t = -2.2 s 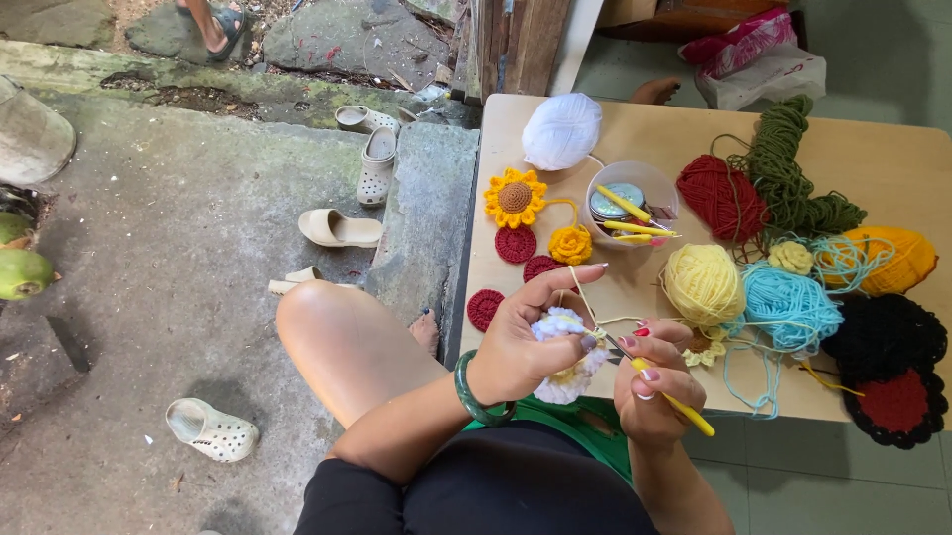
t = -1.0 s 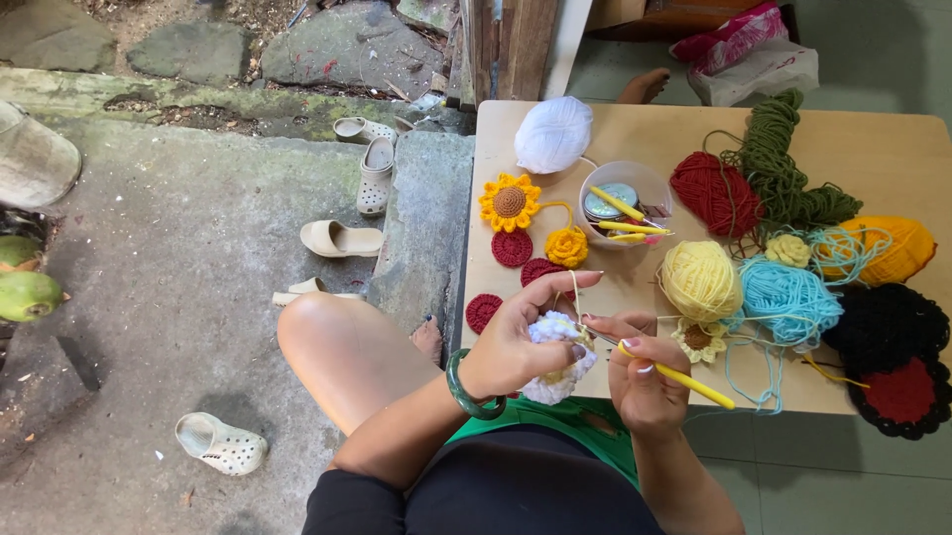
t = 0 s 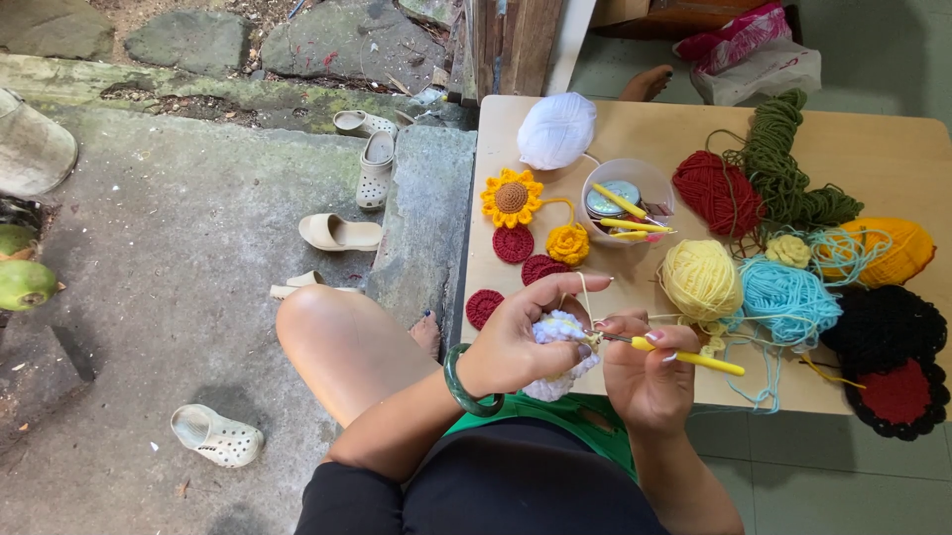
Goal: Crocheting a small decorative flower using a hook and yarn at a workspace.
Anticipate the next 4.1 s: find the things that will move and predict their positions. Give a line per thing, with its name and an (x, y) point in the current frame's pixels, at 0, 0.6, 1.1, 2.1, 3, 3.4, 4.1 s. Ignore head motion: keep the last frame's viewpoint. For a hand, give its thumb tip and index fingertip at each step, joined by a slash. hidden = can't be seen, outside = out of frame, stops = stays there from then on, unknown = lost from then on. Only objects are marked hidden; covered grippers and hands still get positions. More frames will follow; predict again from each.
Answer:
yellow-handled crochet hook: (672, 354) (677, 355) (660, 335) (678, 356) (689, 371) (689, 372) (692, 379)
white and yellow crochet flower: (558, 355) (569, 349) (579, 346) (575, 347) (546, 371) (545, 374) (539, 378)
left hand: (583, 353)/(600, 282) (587, 350)/(608, 307) (594, 354)/(609, 328) (592, 360)/(590, 327) (573, 367)/(597, 278) (572, 366)/(604, 286) (571, 378)/(612, 300)
right hand: (666, 355)/(659, 352) (679, 360)/(669, 350) (670, 339)/(658, 326) (672, 360)/(670, 351) (687, 387)/(665, 381) (689, 387)/(663, 384) (687, 395)/(671, 388)

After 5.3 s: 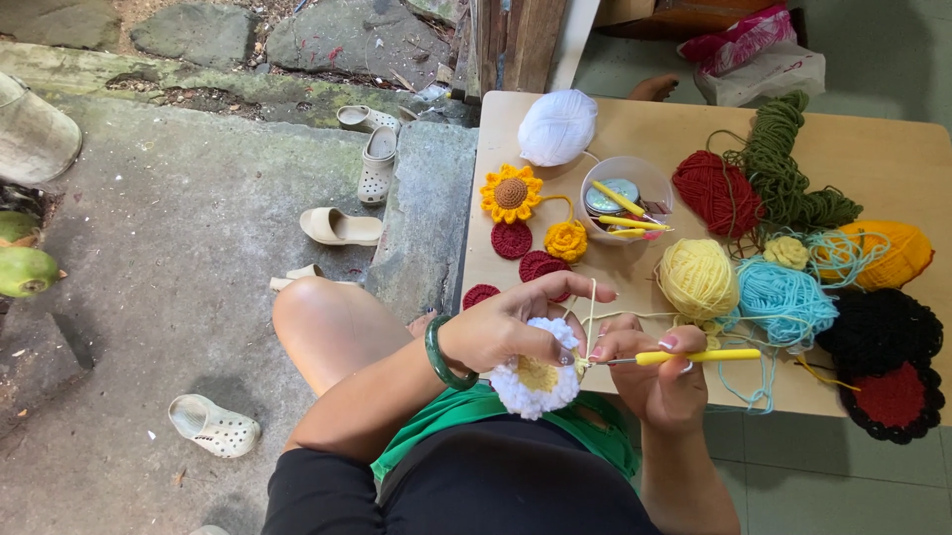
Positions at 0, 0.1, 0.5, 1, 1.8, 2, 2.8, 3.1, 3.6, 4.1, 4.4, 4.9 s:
yellow-handled crochet hook: (677, 357) (680, 360) (691, 395) (681, 343) (680, 332) (675, 334) (689, 381) (682, 412) (672, 427) (695, 405) (664, 434) (647, 416)
white and yellow crochet flower: (535, 370) (534, 370) (535, 368) (560, 353) (574, 319) (568, 326) (563, 344) (564, 347) (580, 350) (577, 349) (582, 346) (616, 355)
left hand: (564, 354)/(606, 296) (563, 352)/(606, 297) (564, 353)/(603, 297) (559, 344)/(608, 274) (587, 338)/(575, 271) (585, 331)/(585, 275) (578, 346)/(601, 292) (583, 348)/(591, 316) (591, 345)/(615, 304) (592, 352)/(595, 334) (593, 348)/(596, 332) (620, 370)/(609, 303)
right hand: (688, 367)/(672, 353) (690, 371)/(672, 359) (677, 406)/(659, 391) (691, 347)/(681, 323) (691, 334)/(678, 312) (686, 336)/(671, 315) (671, 377)/(665, 366) (654, 394)/(651, 392) (650, 405)/(648, 403) (673, 396)/(675, 386) (635, 396)/(638, 415) (599, 388)/(622, 405)

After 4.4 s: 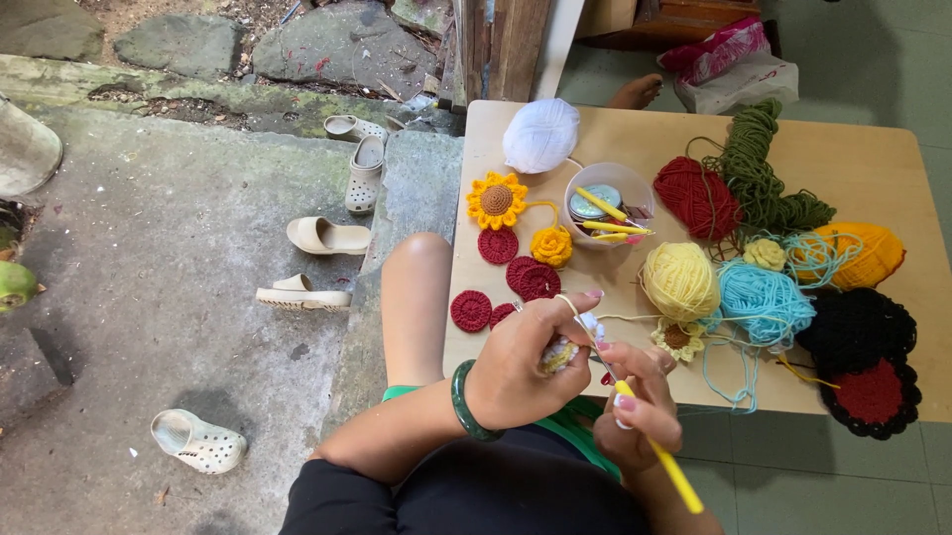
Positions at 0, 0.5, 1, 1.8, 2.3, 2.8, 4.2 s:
yellow-handled crochet hook: (649, 432) (633, 416) (644, 421) (674, 412) (642, 408) (675, 394) (680, 405)
white and yellow crochet flower: (567, 348) (600, 355) (611, 364) (607, 367) (600, 367) (594, 377) (573, 351)
left hand: (578, 350)/(580, 334) (605, 370)/(592, 304) (608, 377)/(590, 272) (612, 387)/(590, 262) (606, 386)/(598, 297) (604, 370)/(582, 246) (583, 365)/(579, 263)
right hand: (620, 396)/(623, 415) (585, 390)/(608, 406) (610, 392)/(625, 423) (651, 406)/(662, 417) (624, 390)/(616, 396) (666, 402)/(651, 405) (662, 400)/(653, 400)

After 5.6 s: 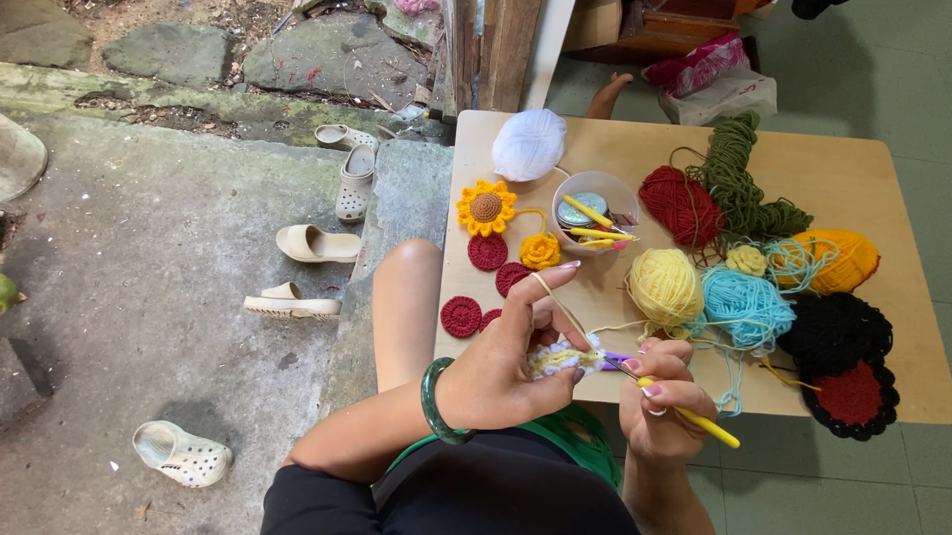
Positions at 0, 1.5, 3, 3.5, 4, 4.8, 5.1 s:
yellow-handled crochet hook: (669, 403) (636, 405) (661, 396) (668, 383) (668, 373) (653, 355) (658, 371)
white and yellow crochet flower: (565, 357) (587, 360) (567, 353) (570, 362) (587, 342) (574, 359) (563, 372)
left hand: (576, 373)/(572, 273) (607, 370)/(589, 275) (582, 344)/(574, 250) (582, 350)/(592, 263) (598, 374)/(591, 268) (588, 355)/(566, 244) (574, 360)/(570, 252)
right hand: (653, 398)/(647, 399) (610, 373)/(614, 391) (653, 386)/(641, 392) (648, 385)/(642, 367) (663, 373)/(647, 364) (649, 356)/(634, 347) (650, 372)/(631, 360)

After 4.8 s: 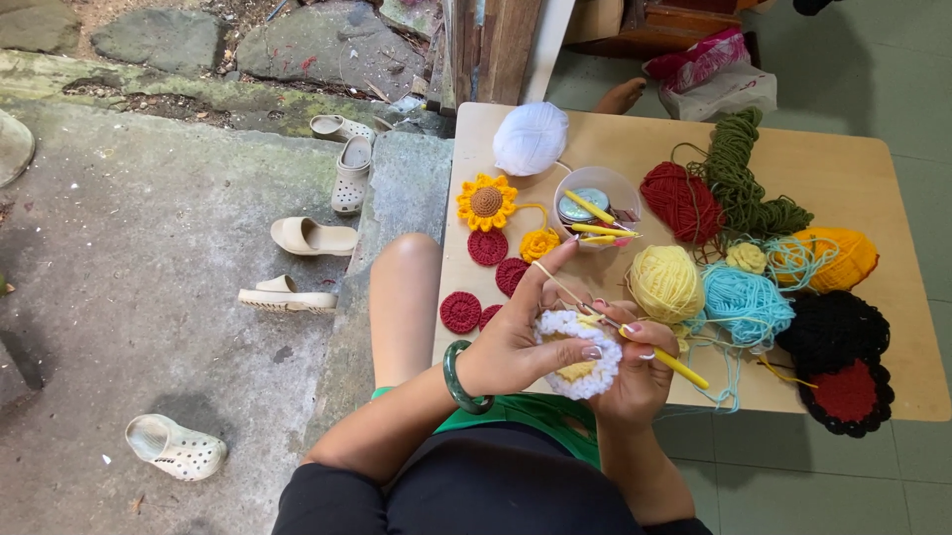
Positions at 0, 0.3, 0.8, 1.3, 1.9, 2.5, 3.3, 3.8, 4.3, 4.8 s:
yellow-handled crochet hook: (654, 351) (660, 367) (642, 408) (656, 375) (670, 363) (672, 360) (687, 371) (669, 385) (664, 345) (654, 331)
white and yellow crochet flower: (576, 355) (565, 368) (555, 370) (548, 373) (539, 376) (536, 386) (542, 386) (550, 375) (568, 301) (559, 311)
left hand: (590, 351)/(570, 239) (577, 357)/(573, 248) (571, 348)/(581, 258) (569, 355)/(580, 249) (566, 353)/(593, 276) (565, 359)/(596, 305) (576, 361)/(597, 312) (576, 345)/(598, 301) (586, 333)/(575, 260) (582, 319)/(558, 255)
right hand: (650, 353)/(635, 343) (652, 369)/(633, 356) (628, 409)/(611, 387) (654, 380)/(628, 363) (674, 373)/(646, 362) (680, 375)/(648, 369) (687, 383)/(656, 374) (665, 399)/(638, 380) (660, 346)/(642, 333) (661, 335)/(639, 322)

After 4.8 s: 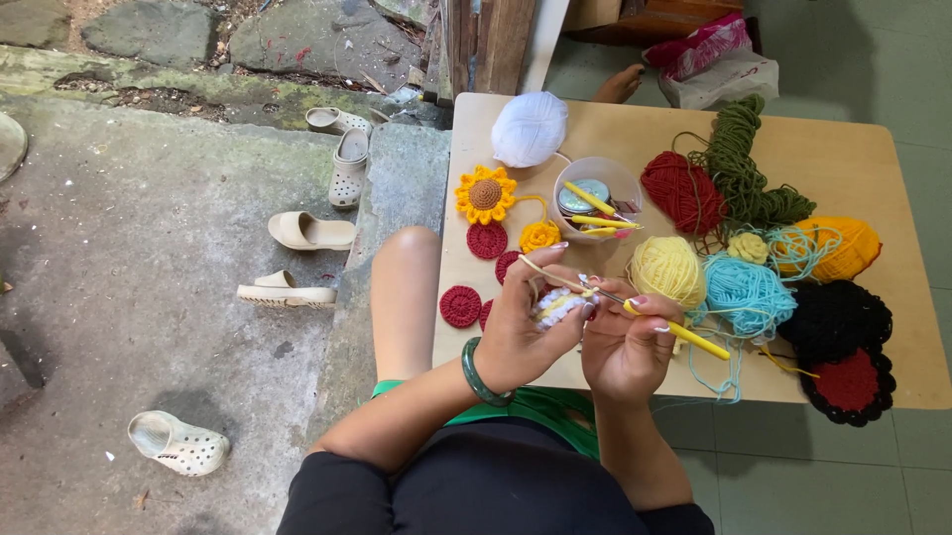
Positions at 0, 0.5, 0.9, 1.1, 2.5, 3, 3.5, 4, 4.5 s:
yellow-handled crochet hook: (659, 322) (652, 331) (658, 348) (660, 364) (657, 371) (668, 347) (648, 298) (661, 275) (626, 267)
white and yellow crochet flower: (564, 305) (546, 312) (545, 317) (542, 319) (551, 341) (562, 358) (579, 342) (575, 313) (547, 310)
left hand: (587, 312)/(562, 247) (567, 322)/(546, 247) (559, 322)/(549, 269) (558, 326)/(549, 274) (571, 348)/(564, 257) (566, 339)/(557, 235) (559, 330)/(531, 226) (575, 325)/(536, 209) (572, 312)/(521, 200)
right hand: (667, 327)/(644, 314) (655, 338)/(632, 323) (666, 362)/(637, 344) (669, 378)/(632, 360) (653, 386)/(625, 363) (666, 353)/(637, 341) (659, 306)/(632, 296) (668, 286)/(638, 278) (635, 269)/(612, 261)

